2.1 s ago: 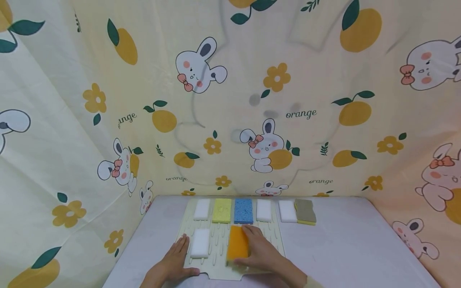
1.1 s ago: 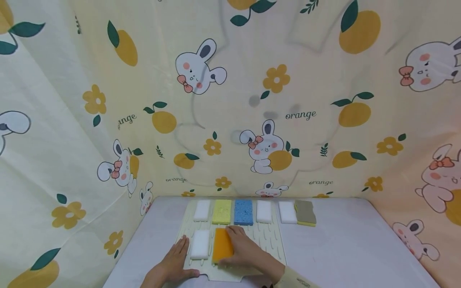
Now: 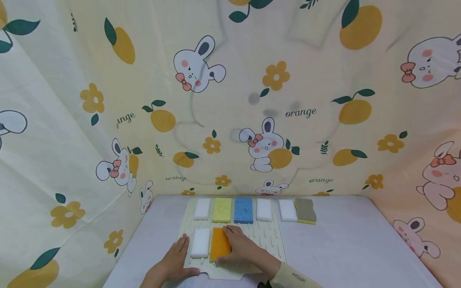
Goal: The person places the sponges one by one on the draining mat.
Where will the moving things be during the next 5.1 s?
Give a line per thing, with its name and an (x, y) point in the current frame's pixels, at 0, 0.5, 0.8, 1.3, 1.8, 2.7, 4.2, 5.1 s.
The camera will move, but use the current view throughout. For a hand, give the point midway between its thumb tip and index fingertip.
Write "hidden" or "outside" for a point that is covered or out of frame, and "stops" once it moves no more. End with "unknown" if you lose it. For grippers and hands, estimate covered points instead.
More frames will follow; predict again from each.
right hand: (223, 244) (225, 241) (233, 239) (252, 238) (273, 233) (300, 218) (310, 209) (315, 208)

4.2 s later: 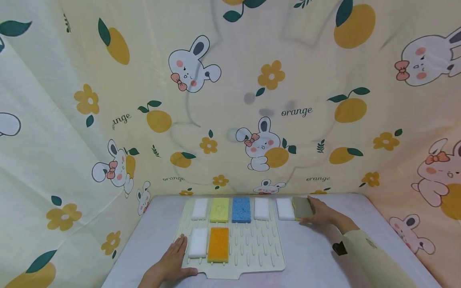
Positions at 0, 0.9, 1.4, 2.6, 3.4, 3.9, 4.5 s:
gray and yellow sponge: (303, 208) (306, 209) (307, 212) (301, 215) (286, 220) (275, 224) (265, 229)
right hand: (308, 207) (312, 206) (313, 211) (305, 213) (290, 217) (280, 221) (269, 227)

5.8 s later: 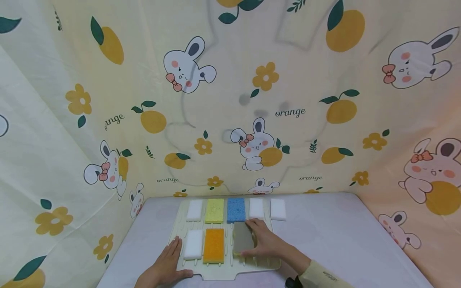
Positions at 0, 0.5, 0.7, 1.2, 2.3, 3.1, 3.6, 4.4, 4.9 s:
right hand: (247, 236) (244, 238) (243, 238) (242, 239) (262, 219) (279, 211) (283, 209) (282, 209) unknown

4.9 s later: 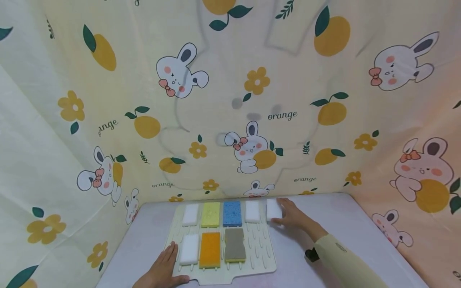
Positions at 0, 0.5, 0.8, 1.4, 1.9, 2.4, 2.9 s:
white sponge: (274, 211) (274, 212) (272, 213) (269, 221) (265, 231) (261, 239) (259, 242)

